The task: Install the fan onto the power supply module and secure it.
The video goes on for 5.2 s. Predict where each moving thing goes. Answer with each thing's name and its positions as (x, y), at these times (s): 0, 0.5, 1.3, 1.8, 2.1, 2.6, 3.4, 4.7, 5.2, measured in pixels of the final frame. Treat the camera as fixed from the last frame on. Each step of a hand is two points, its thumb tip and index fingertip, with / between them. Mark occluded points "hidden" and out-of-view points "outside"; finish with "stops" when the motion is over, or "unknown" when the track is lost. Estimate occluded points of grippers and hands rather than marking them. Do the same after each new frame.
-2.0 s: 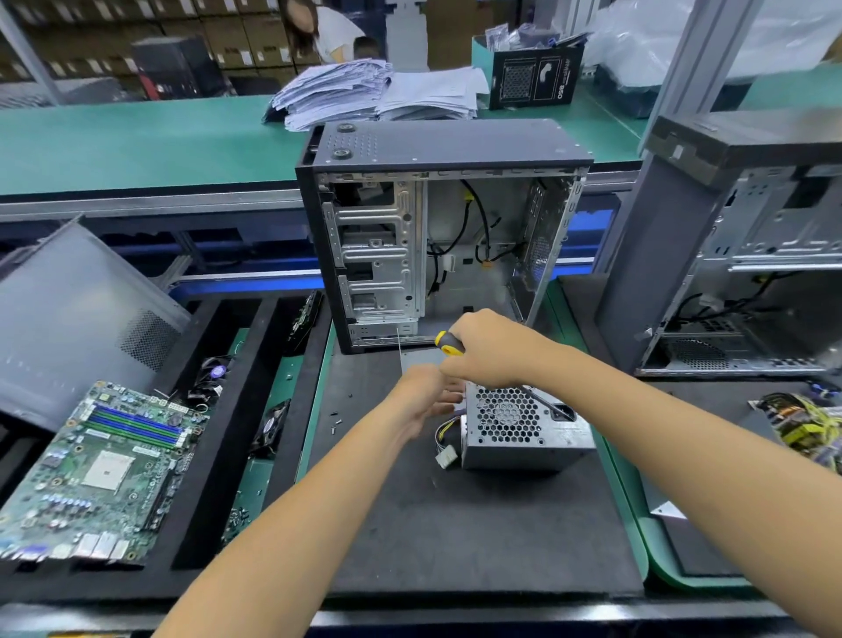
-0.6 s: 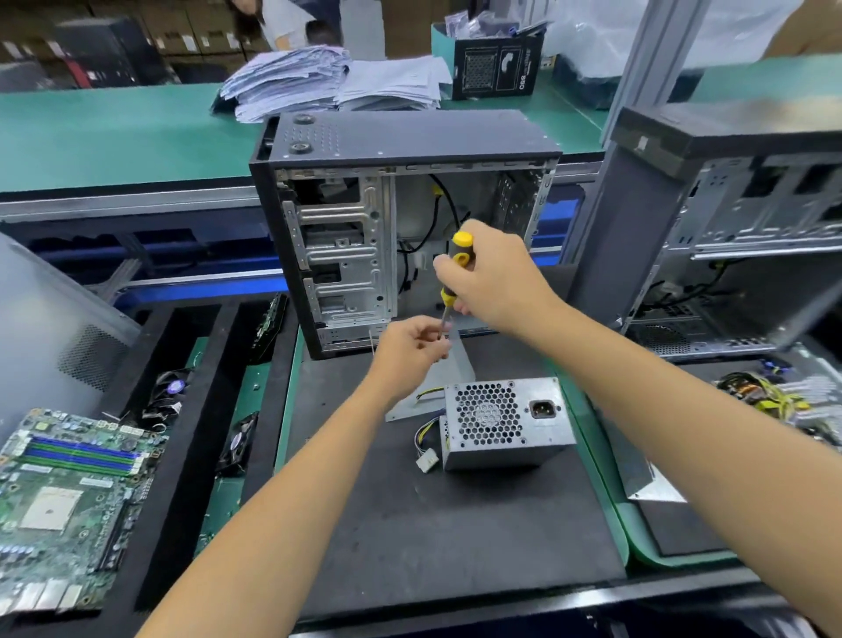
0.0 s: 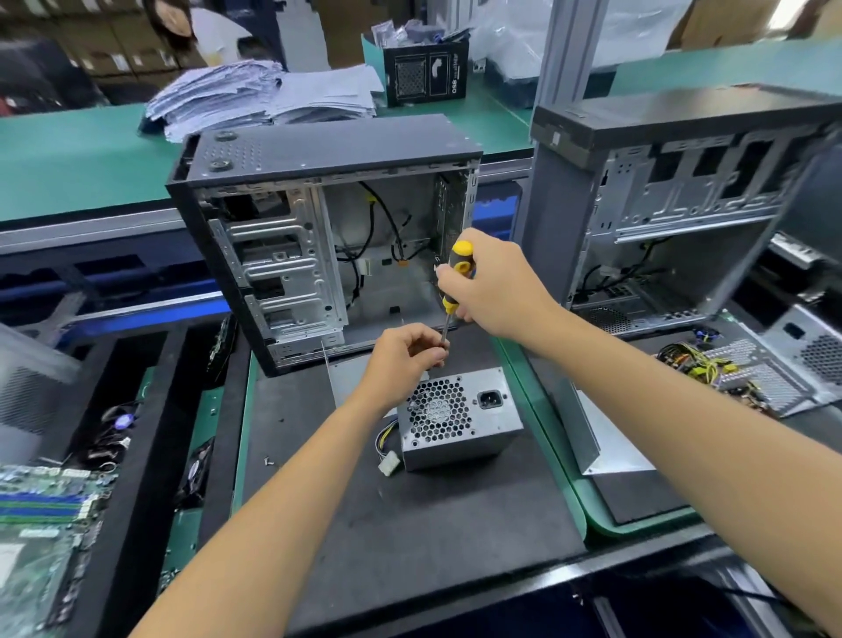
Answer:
yellow and black screwdriver: (451, 300) (463, 312) (469, 331) (463, 344) (458, 341) (466, 344) (460, 349) (459, 341) (451, 339)
small silver screw: (443, 346) (458, 361) (461, 379) stops
left hand: (439, 352)/(444, 350) (454, 364)/(464, 352) (457, 379)/(452, 387) (450, 380)/(444, 385) (447, 378)/(444, 383) (449, 378)/(445, 384) (448, 379)/(444, 392) (449, 379)/(445, 387) (448, 379)/(442, 385)
right hand: (442, 261)/(466, 269) (452, 276)/(471, 278) (454, 310)/(469, 307) (423, 313)/(457, 303) (441, 314)/(451, 315) (450, 307)/(462, 306) (450, 317)/(464, 312) (446, 313)/(472, 307) (454, 314)/(447, 319)

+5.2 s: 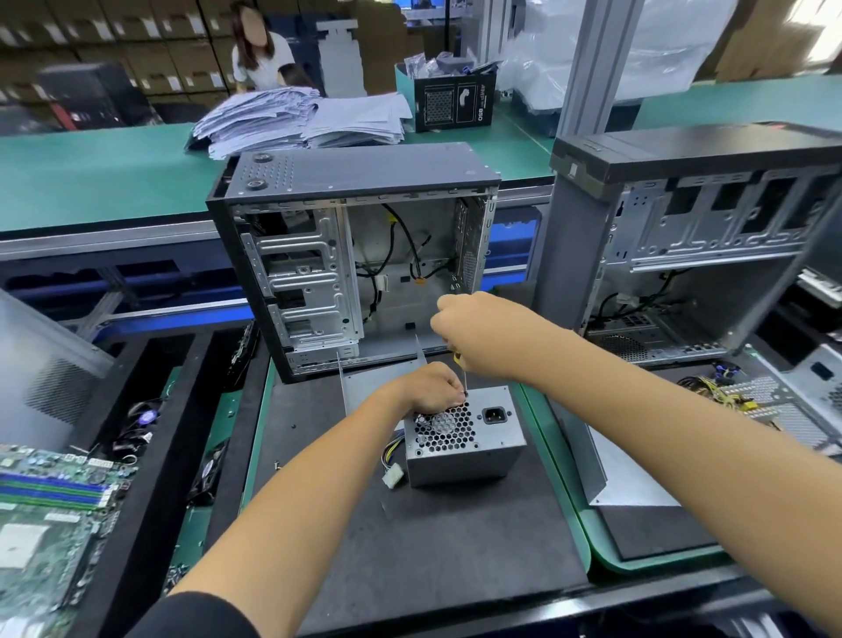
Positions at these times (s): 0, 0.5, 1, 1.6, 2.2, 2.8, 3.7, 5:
right hand: (463, 334)/(456, 338) (474, 340)/(463, 337) (474, 344)/(469, 329) (477, 338)/(468, 333) (463, 345)/(457, 338) (474, 342)/(468, 329) (454, 328)/(470, 313) (427, 324)/(458, 328)

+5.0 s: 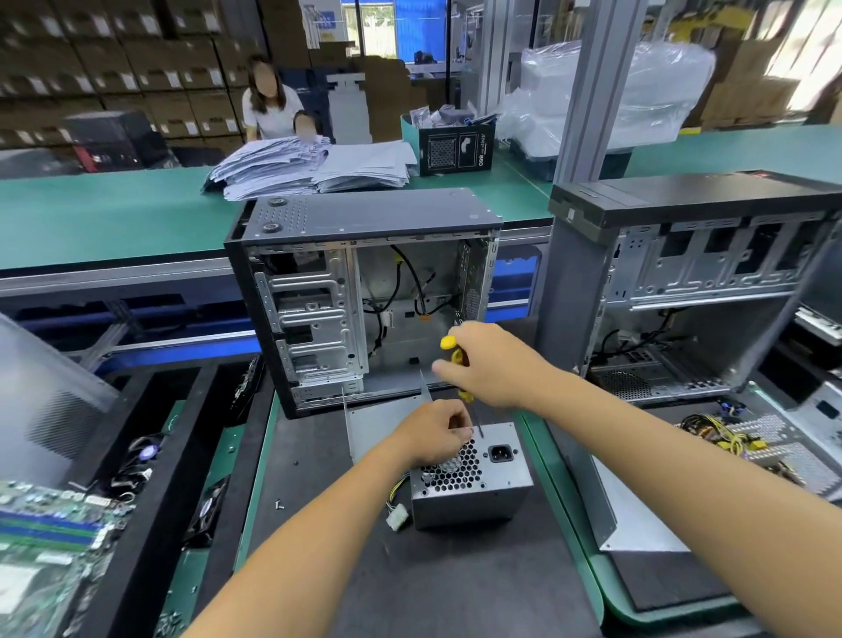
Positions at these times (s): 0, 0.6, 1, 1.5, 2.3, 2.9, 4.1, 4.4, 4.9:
yellow and black screwdriver: (464, 389) (476, 409) (394, 397) (307, 430) (326, 410) (338, 427) (438, 371) stops
small silver screw: (280, 505) (280, 505) (280, 505) (280, 505) hidden hidden (428, 417) (425, 419) (425, 425)
left hand: (469, 428)/(465, 432) (469, 425)/(462, 424) (332, 414)/(350, 410) (257, 485)/(269, 479) (294, 462)/(304, 461) (296, 500)/(277, 494) (423, 421)/(434, 417) (419, 415)/(431, 421) (425, 428)/(438, 426)
right hand: (434, 362)/(464, 366) (439, 388)/(462, 383) (365, 358)/(401, 374) (303, 416)/(314, 420) (316, 395)/(335, 398) (328, 412)/(347, 412) (432, 335)/(449, 349) stops

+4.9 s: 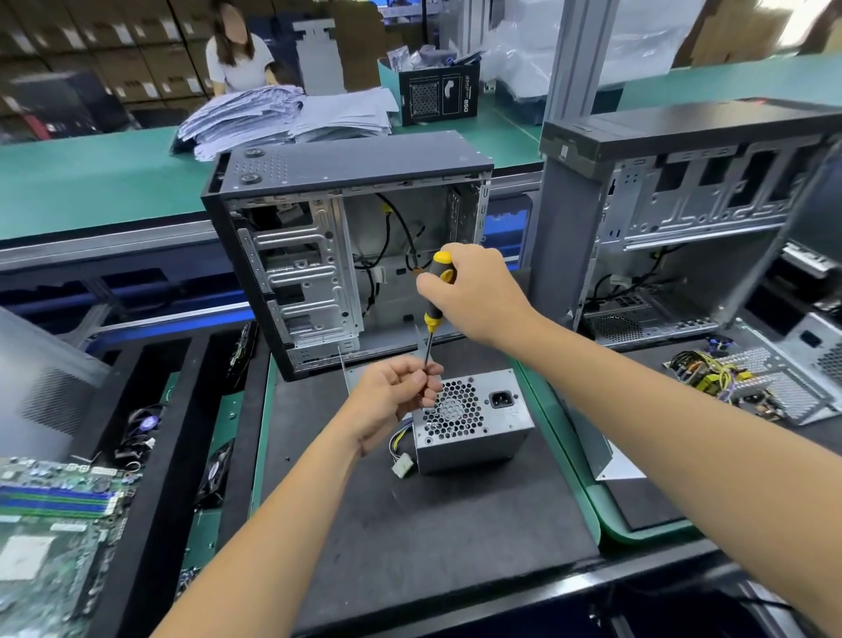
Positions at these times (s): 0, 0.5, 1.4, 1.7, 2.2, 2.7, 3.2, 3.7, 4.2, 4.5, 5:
yellow and black screwdriver: (433, 314) (431, 359) (424, 402) (426, 420) (425, 410) (427, 401) (422, 398) (422, 401) (424, 408) (424, 411) (421, 404)
small silver screw: (425, 371) (436, 423) hidden hidden (430, 447) (428, 439) stops
left hand: (425, 376)/(438, 372) (432, 424)/(435, 418) (409, 427)/(406, 419) (425, 451)/(420, 439) (423, 443)/(421, 409) (422, 433)/(420, 401) (418, 435)/(418, 406) (415, 436)/(414, 406) (417, 433)/(418, 405) (414, 435)/(415, 409) (415, 435)/(422, 408)
right hand: (426, 274)/(447, 288) (415, 324)/(444, 328) (409, 391)/(431, 384) (414, 388)/(426, 385) (407, 397)/(434, 380) (430, 377)/(437, 372) (421, 378)/(418, 369) (419, 381)/(418, 373) (415, 375)/(423, 368) (403, 383)/(415, 367) (413, 387)/(406, 366)

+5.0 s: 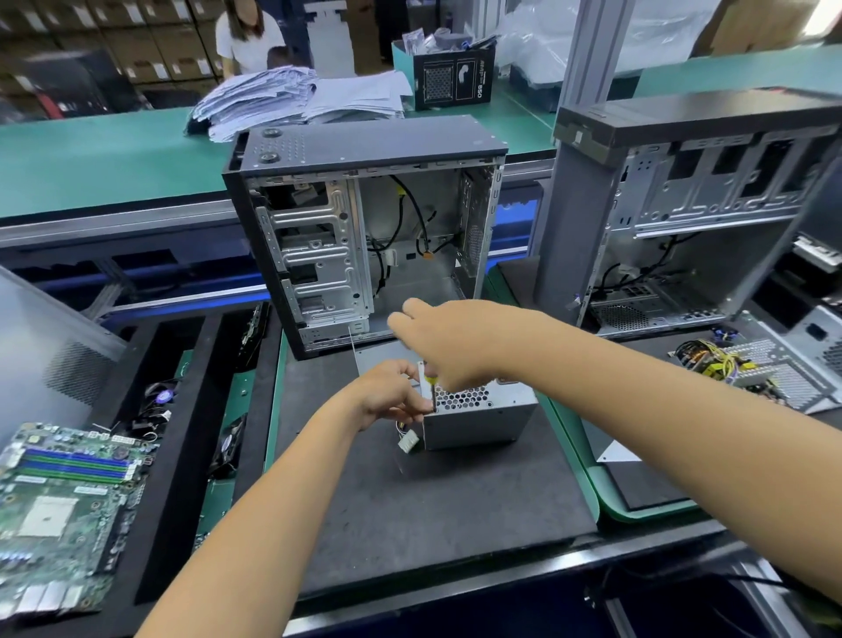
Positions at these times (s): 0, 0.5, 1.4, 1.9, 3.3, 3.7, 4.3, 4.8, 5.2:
yellow and black screwdriver: (432, 378) (430, 378) (427, 378) (426, 376) (430, 373) (433, 370) (430, 363) (423, 349) (396, 337)
left hand: (423, 411)/(430, 386) (425, 412)/(428, 387) (423, 413)/(424, 386) (423, 411)/(425, 383) (425, 412)/(428, 386) (427, 410)/(430, 385) (431, 411)/(426, 387) (433, 416)/(426, 386) (431, 383)/(412, 386)
right hand: (424, 362)/(418, 341) (412, 357)/(421, 342) (410, 354)/(437, 338) (409, 351)/(431, 343) (430, 358)/(431, 346) (430, 361)/(430, 342) (419, 354)/(428, 339) (413, 336)/(430, 327) (383, 324)/(398, 317)

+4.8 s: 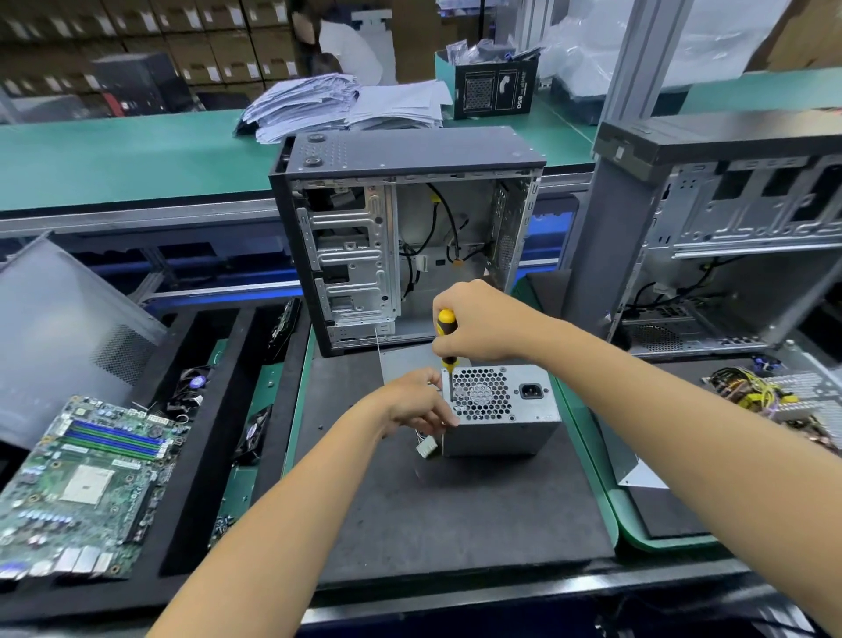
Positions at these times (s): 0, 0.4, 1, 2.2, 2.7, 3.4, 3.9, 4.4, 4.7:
yellow and black screwdriver: (449, 355) (423, 342) (353, 371) (427, 312) (495, 314) (528, 349) (526, 372) (529, 366) (520, 360)
small silver screw: hidden hidden hidden (425, 367) (478, 367) (514, 400) (520, 418) (520, 412) (515, 408)
left hand: (453, 423)/(448, 393) (453, 390)/(434, 391) (317, 419)/(322, 414) (425, 369)/(432, 367) (479, 369)/(486, 370) (510, 399)/(516, 401) (516, 416)/(516, 407) (513, 413)/(512, 409) (509, 405)/(511, 403)
right hand: (440, 342)/(457, 335) (411, 329)/(426, 322) (346, 362)/(356, 361) (409, 281)/(441, 290) (483, 278)/(506, 289) (511, 327)/(532, 330) (501, 363)/(521, 363) (520, 359)/(530, 364) (513, 343)/(518, 346)

